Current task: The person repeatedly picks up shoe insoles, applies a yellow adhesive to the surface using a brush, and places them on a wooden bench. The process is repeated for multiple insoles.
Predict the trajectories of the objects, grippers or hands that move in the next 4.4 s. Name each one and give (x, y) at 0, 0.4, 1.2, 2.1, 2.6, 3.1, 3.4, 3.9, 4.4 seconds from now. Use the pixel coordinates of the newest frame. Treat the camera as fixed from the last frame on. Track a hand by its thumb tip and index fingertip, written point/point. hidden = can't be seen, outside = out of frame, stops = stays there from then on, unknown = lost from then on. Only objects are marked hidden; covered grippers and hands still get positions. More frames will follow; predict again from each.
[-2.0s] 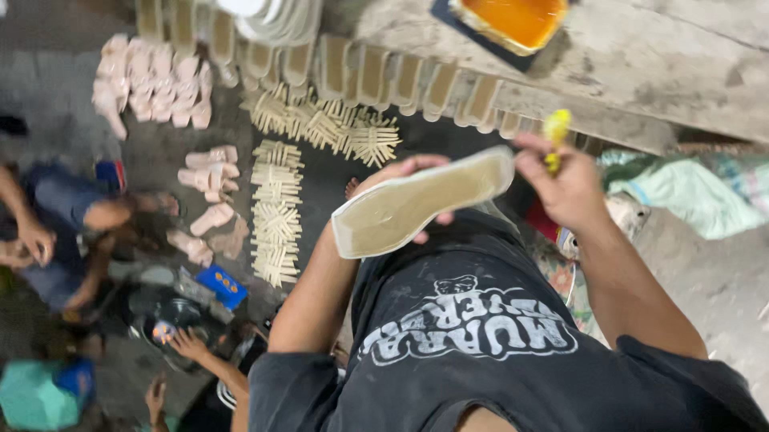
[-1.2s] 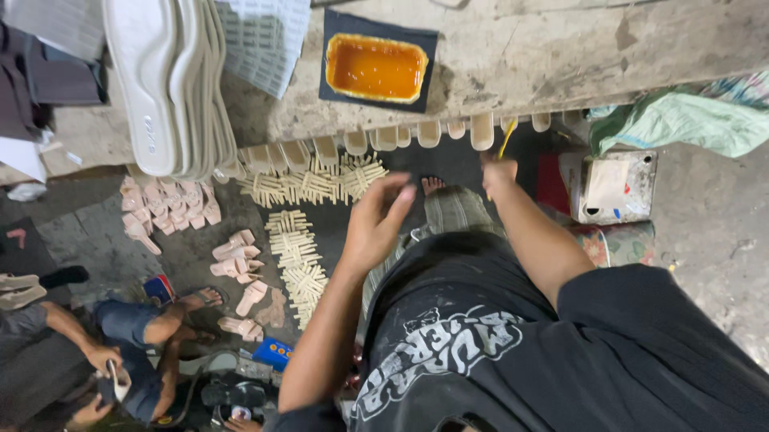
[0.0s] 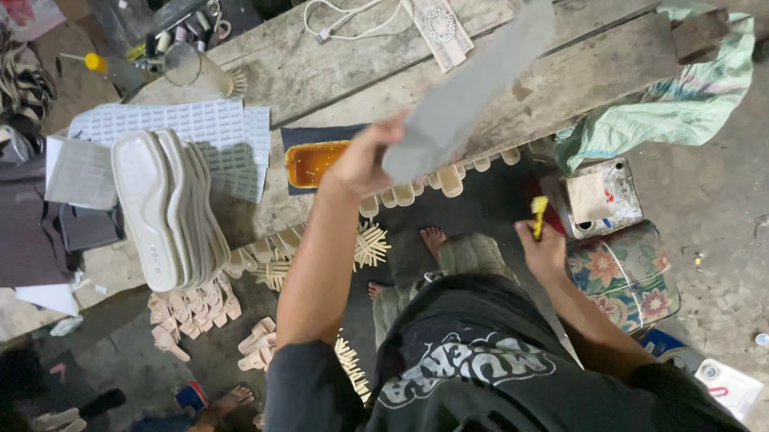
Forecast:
yellow glue brush: (538, 218) (537, 217) (527, 212) (471, 229) (449, 226) (339, 155) (378, 157) (373, 154) (359, 222)
flat gray insole: (471, 90) (457, 256) (398, 278) hidden hidden hidden hidden hidden hidden
tan insole with white rim: (147, 209) (147, 209) (147, 209) (147, 209) (190, 211) (175, 228) (298, 254) (341, 283) (352, 291)
left hand: (400, 133)/(429, 111) (421, 265)/(427, 247) (345, 304)/(349, 274) (365, 358)/(377, 313) (199, 232)/(180, 233) (168, 214)/(148, 227) (275, 282)/(289, 240) (317, 298)/(332, 259) (328, 309)/(348, 261)
right hand: (521, 219)/(520, 218) (513, 246)/(513, 232) (491, 229)/(484, 210) (447, 241)/(448, 229) (455, 236)/(456, 222) (360, 160)/(344, 149) (403, 155)/(392, 153) (394, 165)/(382, 153) (375, 225)/(363, 217)

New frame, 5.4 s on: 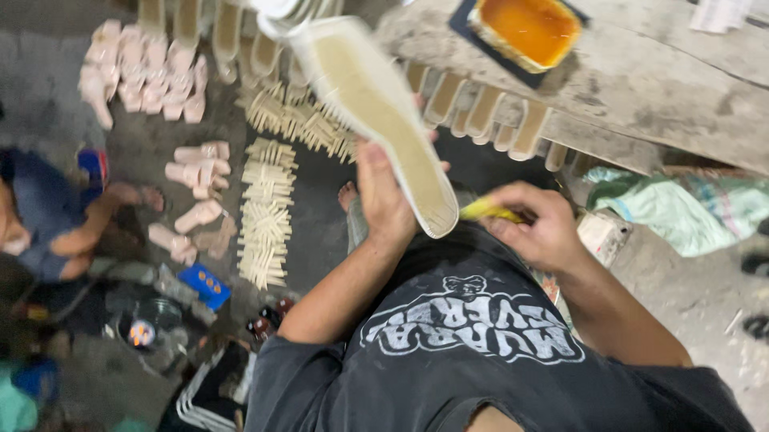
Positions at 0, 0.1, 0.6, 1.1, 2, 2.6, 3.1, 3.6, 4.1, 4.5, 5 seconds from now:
yellow glue brush: (493, 211) (537, 190) (555, 112) (516, 127) (582, 172) (596, 237) (588, 203) (557, 259) (576, 75) (567, 30) (501, 126)
tan insole with white rim: (379, 120) (363, 131) (456, 194) (459, 175) (440, 172) (569, 181) (560, 143) stops
tan insole with white rim: outside outside outside outside outside outside outside outside (393, 23) (411, 146) (454, 165)
left hand: (370, 146)/(396, 101) (380, 171)/(383, 118) (442, 158)/(485, 160) (437, 166)/(468, 134) (413, 134)/(469, 146) (427, 168)/(437, 172) (427, 183)/(432, 184) outside (401, 7)/outside (393, 136)/(427, 127) (430, 163)/(467, 153)
right hand: (486, 223)/(479, 198) (482, 208)/(480, 182) (553, 136)/(560, 107) (525, 141)/(526, 123) (534, 184)/(544, 160) (581, 222)/(583, 220) (588, 176)/(571, 191) (534, 268)/(529, 269) (588, 102)/(594, 85) (593, 60)/(587, 48) (510, 142)/(510, 123)

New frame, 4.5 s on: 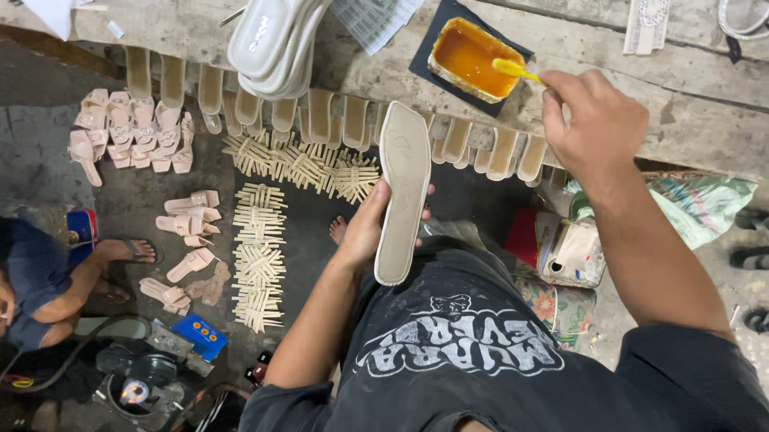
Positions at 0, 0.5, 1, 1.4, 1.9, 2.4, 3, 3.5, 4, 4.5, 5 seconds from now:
yellow glue brush: (527, 74) (481, 163) (463, 183) (454, 215) (498, 215) (510, 109) (503, 152) (472, 170) (441, 244) (545, 207) (596, 263)
tan insole with white rim: (401, 192) (440, 210) (439, 203) (430, 170) (368, 160) (423, 223) (428, 199) (440, 197) (417, 173) (417, 224) (568, 207)
left hand: (382, 181)/(412, 169) (420, 205)/(453, 190) (417, 198)/(454, 192) (401, 179)/(432, 153) (361, 194)/(378, 145) (407, 186)/(444, 179) (398, 186)/(428, 162) (412, 190)/(435, 158) (378, 169)/(404, 140) (411, 182)/(446, 202) (431, 198)/(435, 204)
right hand: (554, 98)/(548, 88) (492, 176)/(489, 159) (481, 192)/(474, 177) (471, 221)/(463, 206) (467, 240)/(462, 214) (513, 127)/(514, 105) (520, 165)/(515, 151) (485, 182)/(482, 168) (468, 239)/(455, 231) (498, 233)/(501, 215) (573, 248)/(573, 246)

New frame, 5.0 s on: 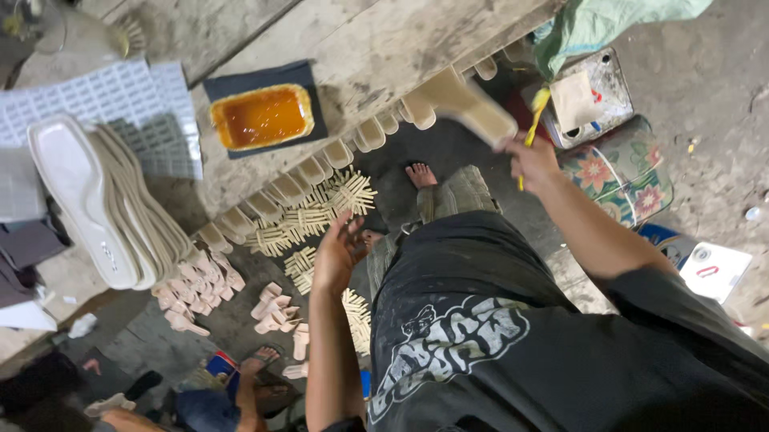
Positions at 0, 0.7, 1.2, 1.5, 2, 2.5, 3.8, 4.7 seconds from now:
yellow glue brush: (531, 134) (442, 120) (238, 111) (242, 102) (281, 202) (281, 226) (267, 139) (291, 181)
tan insole with white rim: (469, 106) (470, 53) stops
tan insole with white rim: (84, 198) (84, 198) (84, 213) (179, 235) (296, 245) (297, 246) (321, 257) (313, 238)
left hand: (334, 220)/(352, 212) (184, 245)/(160, 238) (65, 199)/(24, 211) (139, 269)/(145, 222) (252, 281)/(281, 229) (253, 284)/(279, 233) (255, 264)/(294, 231) (244, 280)/(274, 224)
right hand: (500, 140)/(501, 136) (437, 132)/(449, 130) (271, 115)/(257, 110) (275, 103)/(261, 100) (299, 199)/(286, 190) (298, 219)/(278, 219) (284, 151)/(269, 135) (305, 189)/(293, 180)

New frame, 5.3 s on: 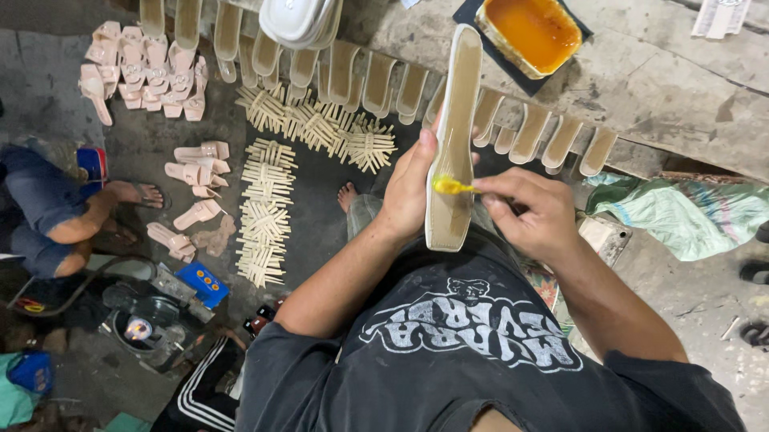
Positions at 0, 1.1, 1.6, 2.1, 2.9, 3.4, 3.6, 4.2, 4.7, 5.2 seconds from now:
yellow glue brush: (469, 188) (640, 239) (651, 221) (518, 191) (562, 108) (529, 120) (505, 138) (456, 194) (559, 146) (542, 46)
tan insole with white rim: (453, 142) (636, 197) (621, 168) stops
tan insole with white rim: (291, 18) (291, 18) (291, 18) outside (417, 140) (462, 181) (458, 175) (437, 135) (393, 134) (425, 168)
left hand: (423, 131)/(458, 110) (420, 165)/(427, 169) (412, 174)/(412, 171) outside (402, 127)/(430, 112) (448, 175)/(477, 158) (444, 170)/(473, 154) (409, 139)/(433, 109) (404, 159)/(444, 131) (405, 136)/(444, 130)
right hand: (488, 193)/(479, 181) (629, 225)/(630, 226) (638, 202)/(624, 212) (521, 195)/(525, 185) (581, 121)/(573, 104) (531, 141)/(531, 123) (519, 151)/(517, 133) (480, 202)/(470, 188) (504, 178)/(505, 158) (570, 65)/(560, 50)

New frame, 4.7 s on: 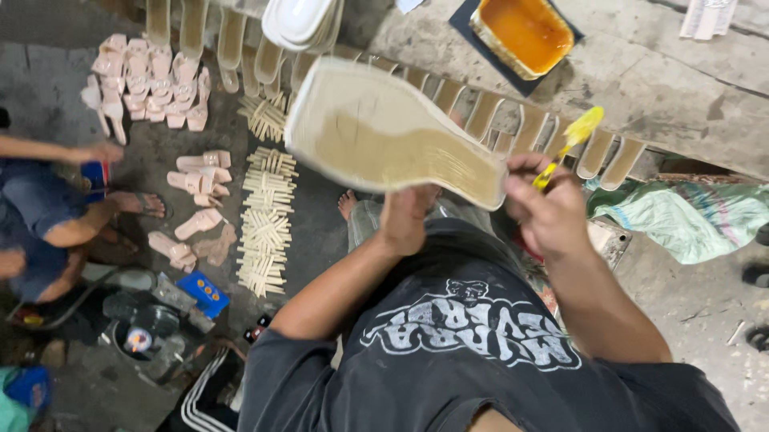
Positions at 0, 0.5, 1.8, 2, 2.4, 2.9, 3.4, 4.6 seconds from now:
yellow glue brush: (564, 150) (542, 51) (465, 195) (452, 227) (551, 200) (651, 260) (700, 234) (541, 52)
tan insole with white rim: (394, 142) (432, 175) (445, 150) (426, 155) (445, 221) (667, 216) hidden hidden
tan insole with white rim: (294, 19) (294, 19) (294, 19) (294, 19) (294, 19) (294, 19) (294, 19) (375, 33)
left hand: (408, 168)/(447, 138) (407, 144)/(446, 137) (415, 139)/(440, 107) (391, 135)/(429, 118) (441, 174)/(473, 211) (442, 186)/(446, 193) (412, 207)/(413, 211) (351, 41)/(364, 9)
right hand: (508, 184)/(509, 163) (572, 69)/(561, 54) (484, 204)/(472, 191) (484, 227)/(473, 214) (527, 221)/(523, 215) (640, 243)/(642, 243) (704, 208)/(710, 209) (563, 71)/(559, 55)

